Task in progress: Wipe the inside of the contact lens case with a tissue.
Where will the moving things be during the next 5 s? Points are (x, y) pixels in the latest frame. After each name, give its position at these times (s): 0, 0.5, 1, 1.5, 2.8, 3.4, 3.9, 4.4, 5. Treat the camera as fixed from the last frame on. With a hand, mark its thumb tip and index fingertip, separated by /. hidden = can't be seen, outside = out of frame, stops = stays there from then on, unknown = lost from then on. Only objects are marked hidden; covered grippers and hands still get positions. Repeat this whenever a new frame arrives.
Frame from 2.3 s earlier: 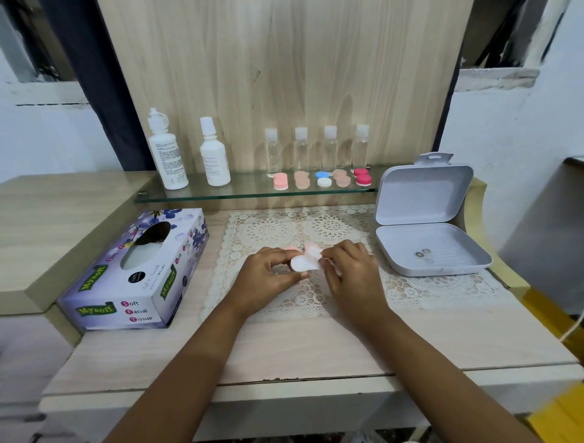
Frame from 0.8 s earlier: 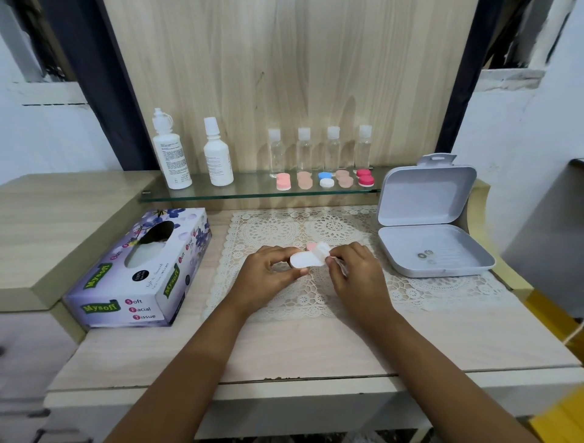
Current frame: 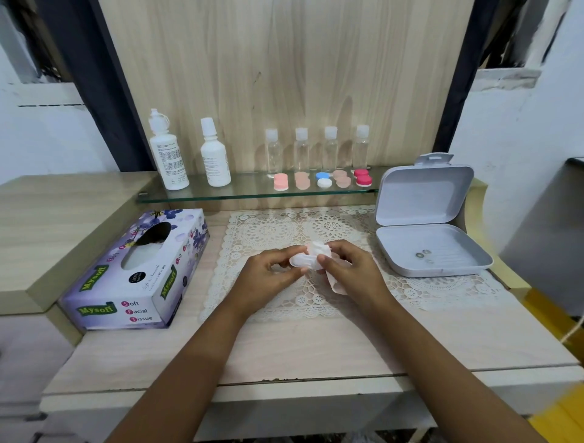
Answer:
crumpled white tissue: (321, 255) (320, 263) (323, 250) (327, 254) (257, 264) (135, 327) outside outside outside
left hand: (306, 266)/(309, 246) (297, 266)/(298, 254) (299, 265)/(298, 252) (298, 262)/(298, 253) (232, 304)/(238, 299) (94, 376)/(113, 358) outside outside outside
right hand: (318, 255)/(318, 250) (323, 270)/(315, 258) (332, 251)/(327, 240) (330, 276)/(333, 250) (273, 255)/(269, 247) (154, 316)/(156, 305) (14, 401)/(14, 390) outside outside

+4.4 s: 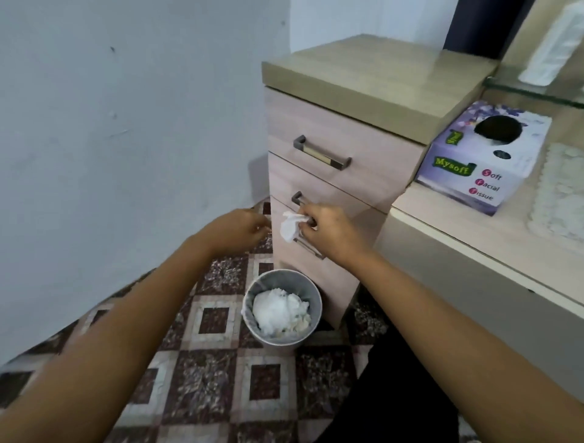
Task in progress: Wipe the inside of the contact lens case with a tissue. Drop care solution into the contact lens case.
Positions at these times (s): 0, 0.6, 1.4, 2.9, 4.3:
crumpled white tissue: (292, 226) (285, 267) hidden hidden hidden
left hand: (267, 226)/(271, 222) (263, 268)/(262, 267) (268, 257)/(266, 254) outside outside
right hand: (304, 220)/(300, 217) (295, 263)/(290, 258) (291, 252)/(288, 245) outside outside

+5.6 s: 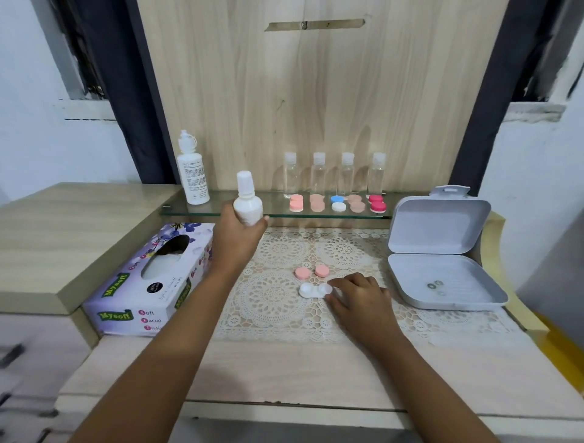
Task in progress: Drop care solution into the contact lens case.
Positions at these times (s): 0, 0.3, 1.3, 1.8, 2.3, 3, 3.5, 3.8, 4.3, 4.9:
short white dropper bottle: (248, 209) (260, 258) stops
small white bottle cap: (245, 183) (258, 234) (256, 232) (256, 233) (256, 232) (257, 231) (257, 229) (280, 218) (281, 251) (280, 256)
left hand: (267, 214)/(247, 206) (278, 267)/(259, 248) (278, 270)/(264, 262) (278, 272)/(265, 259) (278, 272)/(265, 260) (278, 272)/(265, 259) stops
right hand: (329, 290)/(328, 280) (330, 291)/(327, 278) (242, 237)/(257, 229) (242, 243)/(256, 225) (251, 237)/(257, 212) (252, 239)/(258, 221) (247, 233)/(248, 215) (273, 221)/(277, 212) (284, 252)/(280, 240) (317, 283)/(325, 267)

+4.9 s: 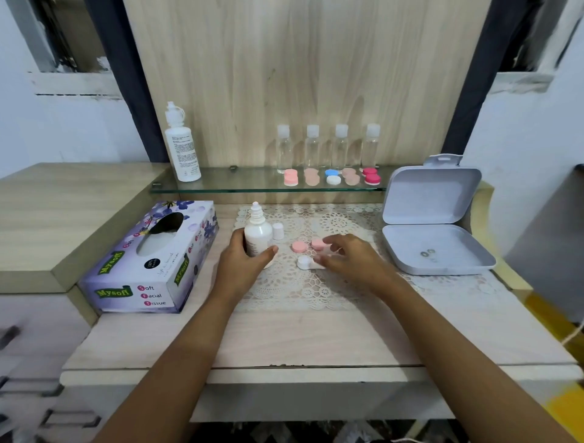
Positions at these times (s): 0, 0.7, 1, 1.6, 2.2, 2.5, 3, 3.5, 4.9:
short white dropper bottle: (258, 235) (271, 232) (273, 238) (278, 244) (284, 243) (284, 243) (283, 242) (283, 242) (299, 241)
left hand: (277, 246)/(259, 231) (273, 247)/(266, 222) (278, 251)/(265, 221) (267, 261)/(268, 233) (256, 251)/(274, 230) (259, 245)/(276, 228) (259, 247)/(275, 228) (258, 247)/(275, 229) (275, 243)/(292, 227)
right hand: (315, 255)/(322, 240) (321, 264)/(321, 257) (319, 264)/(320, 259) (322, 264)/(321, 258) (321, 264)/(321, 257) (322, 264)/(322, 256) (321, 264)/(322, 256) (320, 265)/(321, 255) (320, 265)/(320, 261)

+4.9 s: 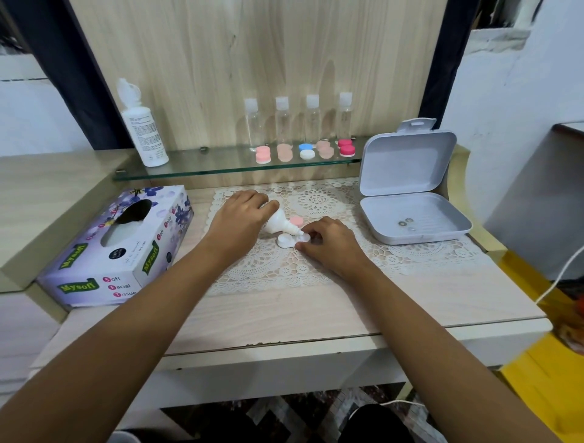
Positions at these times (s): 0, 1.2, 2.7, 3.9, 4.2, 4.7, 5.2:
short white dropper bottle: (276, 220) (276, 221) (218, 204) (219, 211) stops
pink lens case lid: hidden hidden hidden (274, 222) (283, 237) stops
left hand: (251, 224)/(267, 206) (260, 238)/(265, 210) (245, 215)/(216, 200) (279, 222)/(277, 214) (287, 239)/(287, 230) (288, 245)/(292, 233) (289, 242)/(286, 234)

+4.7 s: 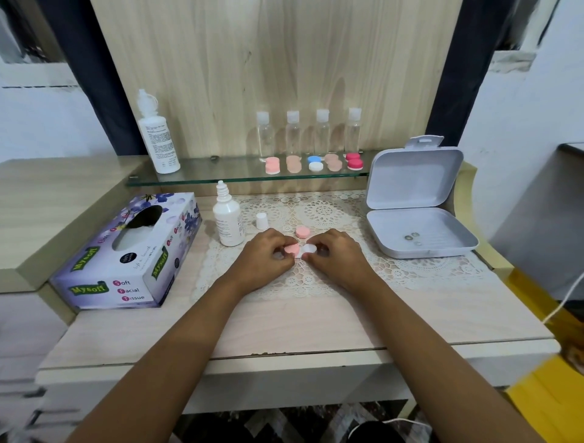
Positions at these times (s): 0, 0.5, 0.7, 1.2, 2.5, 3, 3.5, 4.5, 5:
pink lens case lid: (302, 232) (302, 232) (302, 232) (302, 232) (304, 230) (307, 247) stops
right hand: (302, 252)/(305, 242) (302, 251)/(305, 240) (301, 251)/(303, 242) (302, 252)/(304, 243) (300, 236)/(302, 231) (308, 249)/(307, 250) (300, 252)/(307, 245) (302, 252)/(303, 243) (305, 252)/(304, 241)

